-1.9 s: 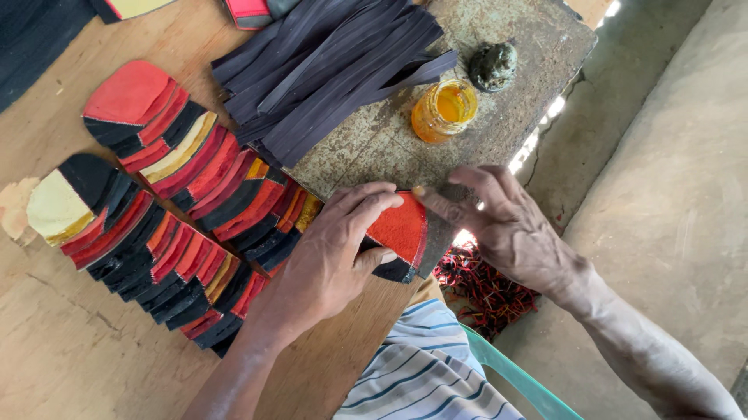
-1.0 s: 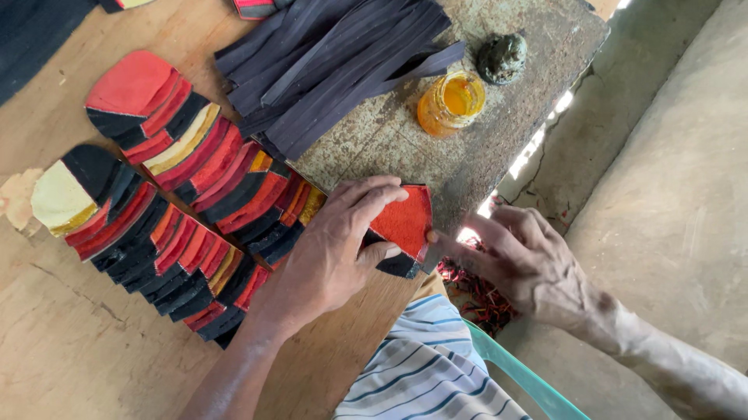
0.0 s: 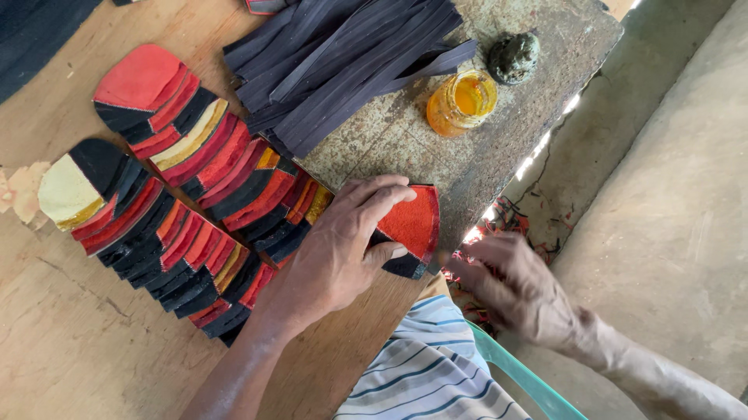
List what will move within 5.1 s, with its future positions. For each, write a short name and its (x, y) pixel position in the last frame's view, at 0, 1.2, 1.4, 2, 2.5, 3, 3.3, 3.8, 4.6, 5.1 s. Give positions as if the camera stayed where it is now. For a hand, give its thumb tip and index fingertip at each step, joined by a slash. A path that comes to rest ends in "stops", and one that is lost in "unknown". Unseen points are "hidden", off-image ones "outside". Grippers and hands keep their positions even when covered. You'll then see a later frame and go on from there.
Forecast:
orange-red and black leather piece: (407, 230) (417, 231) (418, 234) (414, 245) (264, 205) (91, 146) (106, 144) (71, 167) stops
red leather piece with black edge panel: hidden hidden hidden (307, 305) (307, 305) (307, 305) (307, 305) (307, 305) (398, 251) (415, 251)
left hand: (401, 250)/(409, 191) (399, 249)/(404, 196) (400, 250)/(401, 188) (402, 251)/(408, 224) (255, 217)/(254, 162) (87, 149)/(47, 109) (100, 148)/(59, 114) (144, 178)/(136, 135) (391, 240)/(426, 198) (401, 235)/(417, 203)
right hand: (469, 286)/(446, 257) (505, 225)/(489, 195) (486, 222)/(471, 184) (506, 220)/(527, 165) (367, 241)/(363, 167) (295, 255)/(262, 189) (292, 255)/(260, 190) (331, 246)/(309, 173) (485, 163)/(471, 115) (505, 178)/(503, 141)

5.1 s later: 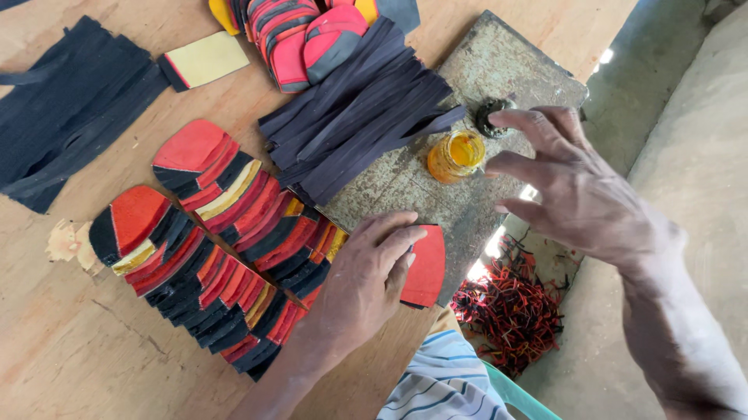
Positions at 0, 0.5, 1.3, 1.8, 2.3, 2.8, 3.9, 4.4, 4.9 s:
right hand: (496, 206)/(489, 175) (489, 300)/(467, 225) (470, 313)/(445, 243) (471, 330)/(438, 292) (466, 326)/(434, 292) (491, 253)/(445, 223) (484, 294)/(450, 263) (474, 319)/(439, 293) (488, 257)/(436, 220)

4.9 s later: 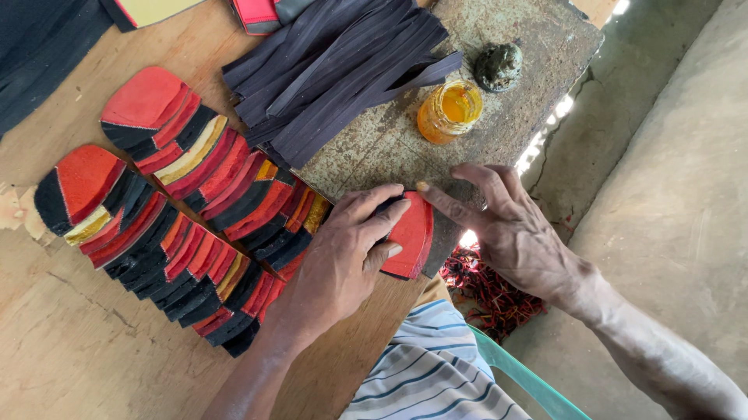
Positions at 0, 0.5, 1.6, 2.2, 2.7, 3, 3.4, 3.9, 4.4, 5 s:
red leather piece with black edge panel: (407, 234) (405, 235) (394, 254) (105, 179) (99, 158) (84, 154) (53, 173) stops
red leather piece with black corner: hidden hidden hidden (299, 254) (299, 254) (299, 254) (299, 254) (389, 237) (392, 233) (402, 240)
left hand: (396, 247)/(405, 201) (395, 246)/(404, 200) (377, 243)/(393, 189) (84, 171)/(71, 145) (83, 152)/(54, 134) (63, 160)/(55, 144) (232, 199)/(214, 161) (405, 240)/(386, 188) (399, 232)/(385, 185) (377, 268)/(434, 174)
right hand: (479, 233)/(423, 192) (480, 233)/(427, 208) (416, 304)/(408, 298) (267, 259)/(217, 241) (251, 259)/(202, 234) (265, 260)/(215, 222) (355, 218)/(322, 176) (474, 189)/(476, 125) (468, 160)/(453, 110) (480, 152)/(463, 102)

